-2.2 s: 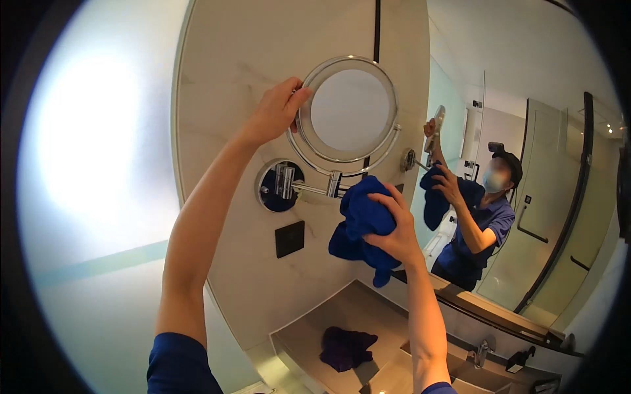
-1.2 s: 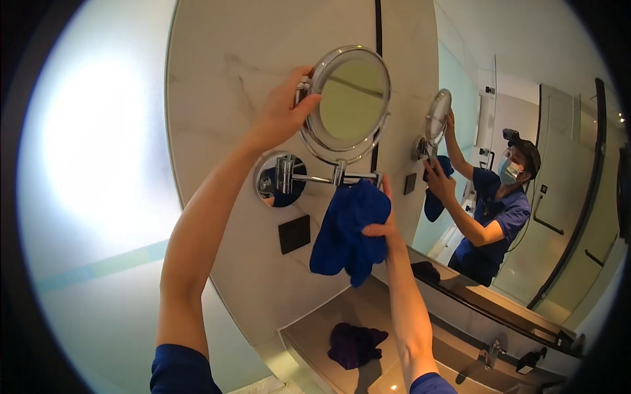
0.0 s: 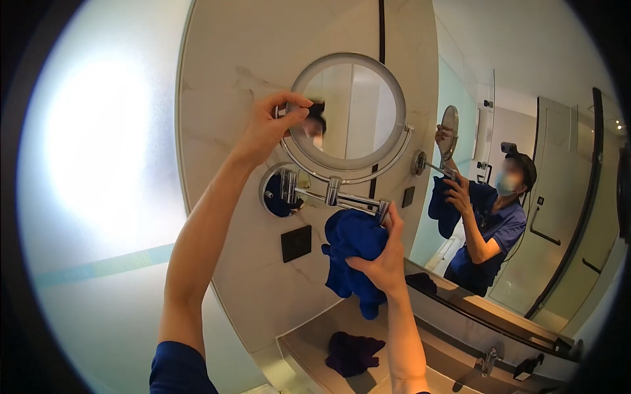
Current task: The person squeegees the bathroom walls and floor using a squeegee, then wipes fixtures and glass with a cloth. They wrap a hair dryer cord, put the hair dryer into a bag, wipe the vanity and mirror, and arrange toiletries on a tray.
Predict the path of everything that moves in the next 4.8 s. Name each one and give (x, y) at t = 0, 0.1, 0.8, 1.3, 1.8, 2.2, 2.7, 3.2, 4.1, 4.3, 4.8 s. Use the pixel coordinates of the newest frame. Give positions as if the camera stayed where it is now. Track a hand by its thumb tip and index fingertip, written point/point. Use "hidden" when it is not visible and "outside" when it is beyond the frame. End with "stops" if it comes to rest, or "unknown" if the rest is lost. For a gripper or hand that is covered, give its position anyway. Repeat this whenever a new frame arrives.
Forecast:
round chrome vanity mirror: (347, 110) (347, 111) (357, 117) (354, 118) (357, 115) (351, 152) (351, 152) (351, 152) hidden hidden hidden
blue cleaning cloth: (355, 254) (354, 255) (351, 241) (352, 238) (345, 246) (279, 349) (397, 338) (440, 249) (549, 354) outside (507, 393)
left hand: (306, 111)/(309, 103) (308, 113)/(312, 104) (340, 157)/(332, 146) (349, 177)/(346, 168) (346, 176)/(336, 154) (254, 301)/(261, 299) (365, 362)/(363, 345) (349, 364)/(345, 351) (343, 360)/(338, 348) (342, 358)/(335, 347) (343, 357)/(333, 346)
right hand: (351, 258)/(392, 204) (352, 256)/(392, 202) (350, 226)/(374, 185) (352, 225)/(374, 186) (344, 229)/(365, 214) (285, 345)/(285, 320) (403, 336)/(420, 320) (441, 252)/(458, 235) (552, 360)/(565, 348) outside/(549, 385) outside/(523, 384)

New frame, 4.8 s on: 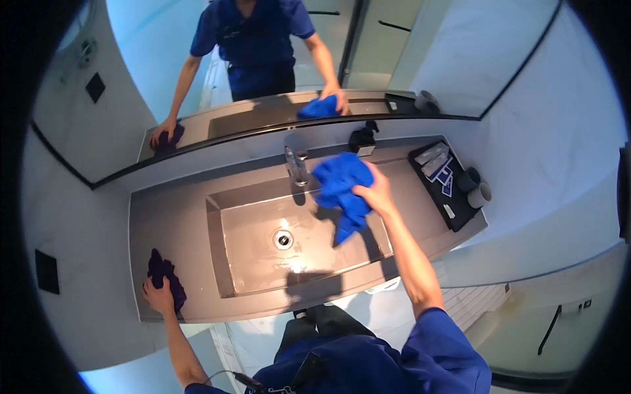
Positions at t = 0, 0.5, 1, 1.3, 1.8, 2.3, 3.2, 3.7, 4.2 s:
blue cleaning cloth: (342, 189) (401, 240) (401, 178) (407, 176) (413, 229) (408, 239) (426, 206) (420, 206) (461, 215)
black amenity tray with cups: (446, 183) (446, 183) (447, 183) (445, 185) (433, 199) (425, 188) stops
bunch of blue and white toiletry packets: (437, 165) (437, 165) (437, 165) (437, 165) (437, 165) (437, 165) (437, 165) (437, 165) (402, 194)
left hand: (164, 279)/(150, 278) (301, 256)/(291, 239) (409, 170)/(411, 149) (415, 167)/(414, 152) (415, 227)/(409, 214) (414, 229)/(407, 217) (416, 236)/(416, 227) (414, 238)/(413, 232) (415, 203)/(413, 194)
right hand: (356, 195)/(358, 169) (406, 253)/(410, 231) (470, 219)/(476, 218) (471, 215)/(475, 216) (466, 208)/(467, 208) (456, 184)/(459, 177) (405, 210)/(405, 207) (421, 208)/(416, 201) (452, 200)/(457, 193)

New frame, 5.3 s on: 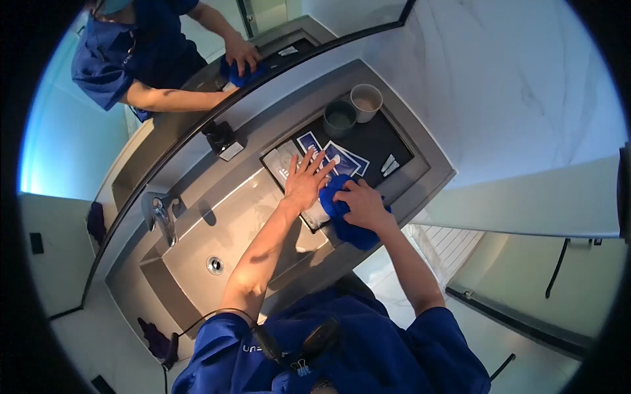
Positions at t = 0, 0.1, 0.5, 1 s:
blue cleaning cloth: (349, 215) (361, 214) (349, 223) (346, 248)
right hand: (350, 212)/(340, 197) (355, 214)/(344, 199) (322, 229)/(316, 221) (344, 211)/(346, 201)

